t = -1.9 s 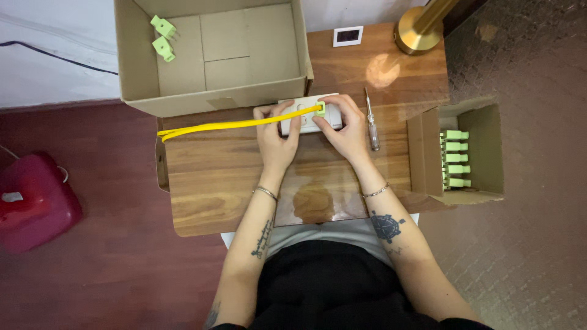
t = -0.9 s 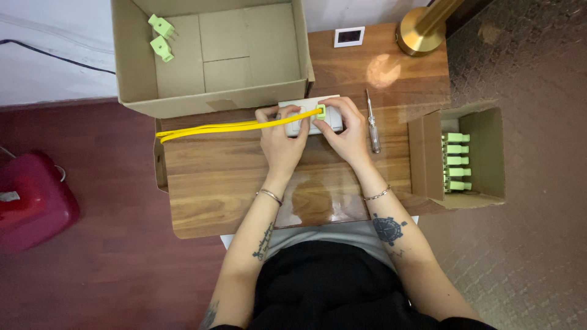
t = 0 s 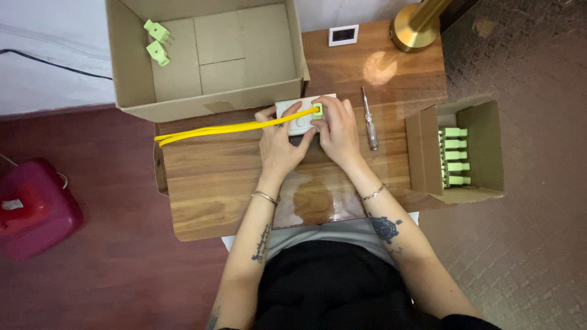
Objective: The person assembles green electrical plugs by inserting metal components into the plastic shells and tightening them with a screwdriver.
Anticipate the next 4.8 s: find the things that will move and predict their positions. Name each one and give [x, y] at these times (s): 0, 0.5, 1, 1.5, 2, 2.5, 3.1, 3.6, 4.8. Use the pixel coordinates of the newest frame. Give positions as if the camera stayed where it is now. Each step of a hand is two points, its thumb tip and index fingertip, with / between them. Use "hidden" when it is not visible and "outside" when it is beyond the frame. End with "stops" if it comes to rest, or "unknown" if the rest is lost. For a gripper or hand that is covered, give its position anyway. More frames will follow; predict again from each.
green plug body: [317, 111] [319, 113] [335, 129] [335, 156] [332, 153] [332, 153] stops
green plug cover: hidden hidden [336, 128] [335, 155] [333, 153] [333, 153] [331, 152] stops
clear-handled screwdriver: [369, 119] [369, 119] [369, 119] [369, 119] [372, 121] [373, 122] [352, 142] [343, 145] [341, 149]
yellow cable: [234, 129] [236, 131] [240, 144] [239, 156] stops
left hand: [316, 133]/[300, 104] [317, 131]/[301, 104] [334, 158]/[331, 149] [331, 163]/[331, 152] stops
right hand: [310, 119]/[314, 104] [313, 119]/[317, 103] [332, 137]/[337, 118] [334, 164]/[333, 148] [363, 137]/[380, 131] [372, 129]/[383, 129] [340, 142]/[357, 138] [332, 143]/[347, 139] [335, 148]/[337, 143]

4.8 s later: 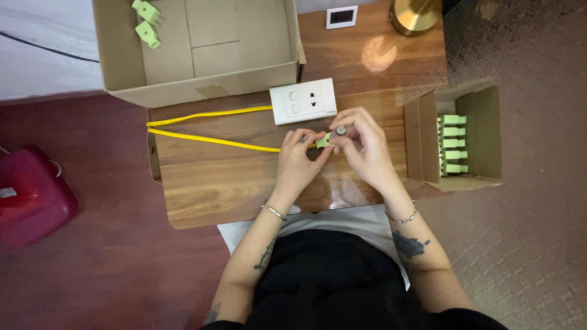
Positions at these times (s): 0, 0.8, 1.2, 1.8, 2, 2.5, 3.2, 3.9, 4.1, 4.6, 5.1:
right hand: [331, 134]/[333, 129] [332, 137]/[323, 131] [320, 147]/[330, 131] [324, 149]/[331, 123] [321, 147]/[329, 132] [323, 148]/[333, 125] [327, 143]/[329, 115] [340, 129]/[324, 116] [325, 143]/[328, 116] [331, 136]/[326, 125] [336, 135]/[332, 124]

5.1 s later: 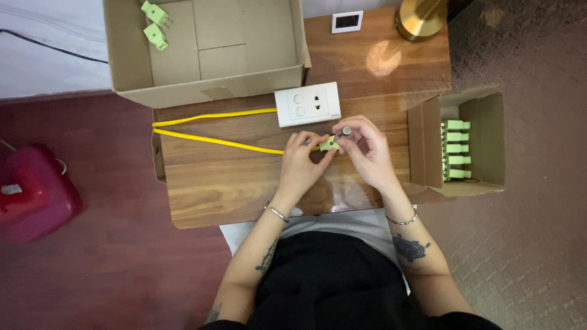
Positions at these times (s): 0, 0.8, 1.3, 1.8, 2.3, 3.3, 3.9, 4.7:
green plug body: [329, 144] [331, 143] [331, 144] [330, 155] stops
green plug cover: [329, 144] [331, 143] [332, 143] [331, 155] [331, 155] [338, 139] [337, 141] [345, 133]
clear-handled screwdriver: [343, 134] [372, 105] stops
metal plug pin: hidden [345, 137] [345, 137] [345, 144] [344, 151] stops
metal plug pin: hidden [346, 143] [346, 144] [345, 150] [345, 156] stops
left hand: [332, 152]/[329, 139] [333, 153]/[327, 139] [330, 153]/[327, 139] [328, 166]/[328, 149] [315, 161]/[315, 159] stops
right hand: [340, 138]/[336, 127] [375, 124]/[374, 121] [357, 141]/[349, 137] [333, 161]/[335, 148] [333, 162]/[333, 147] [350, 144]/[343, 135] [349, 144]/[340, 140] [353, 142]/[350, 134]

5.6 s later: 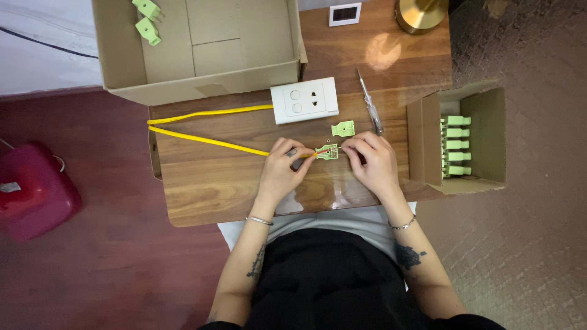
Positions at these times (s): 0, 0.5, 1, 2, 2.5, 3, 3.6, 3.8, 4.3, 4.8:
left hand: [312, 159]/[313, 156] [311, 159]/[312, 156] [311, 159]/[312, 156] [310, 160]/[312, 155] [307, 160]/[312, 156] [299, 160]/[307, 156] [307, 134]/[304, 137] [301, 132]/[298, 135] [312, 144]/[308, 144] [328, 161]/[324, 147]
right hand: [345, 148]/[344, 148] [353, 142]/[351, 141] [345, 154]/[343, 152] [351, 151]/[351, 147] [336, 160]/[337, 146] [334, 160]/[336, 146] [335, 160]/[336, 145] [335, 159]/[336, 146] [334, 159]/[337, 147] [349, 147]/[351, 144]

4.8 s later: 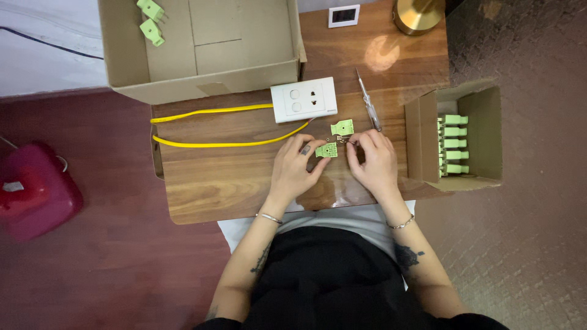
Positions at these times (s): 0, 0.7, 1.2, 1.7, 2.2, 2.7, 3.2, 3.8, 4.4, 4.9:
green plug cover: [343, 127] [343, 127] [343, 127] [343, 127] [343, 127] [343, 127] [340, 128] [347, 129] [346, 132] [332, 150]
metal plug pin: [342, 138] [342, 138] [342, 138] [342, 138] [343, 137] [336, 146] [337, 146] [338, 146] [338, 149] hidden
metal plug pin: [343, 142] [344, 144] [337, 152] [339, 152] [339, 152] [339, 152] [339, 152] [339, 152] [340, 155] hidden
right hand: [348, 146]/[350, 143] [349, 148]/[349, 147] [340, 155]/[340, 152] [344, 147]/[343, 144] [352, 141]/[352, 138] [341, 148]/[341, 147] [349, 137]/[342, 128] [352, 135]/[350, 124] [346, 140]/[354, 125] [335, 159]/[336, 143]

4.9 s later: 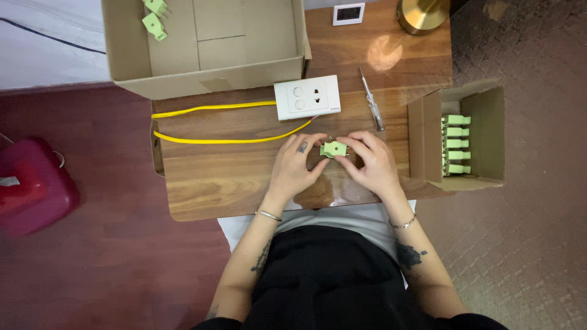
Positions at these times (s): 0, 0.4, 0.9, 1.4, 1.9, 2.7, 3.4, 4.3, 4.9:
left hand: [326, 163]/[327, 139] [327, 162]/[328, 140] [328, 158]/[324, 151] [327, 159]/[327, 151] [323, 143]/[326, 140] [327, 143]/[323, 138] [329, 162]/[327, 155] [326, 164]/[331, 152] [324, 152]/[325, 142]
right hand: [337, 158]/[339, 141] [334, 159]/[334, 144] [335, 160]/[335, 147] [338, 161]/[338, 154] [337, 162]/[338, 156] [337, 161]/[338, 155] [338, 162]/[340, 154] [341, 159]/[343, 142] [340, 141]/[339, 140]

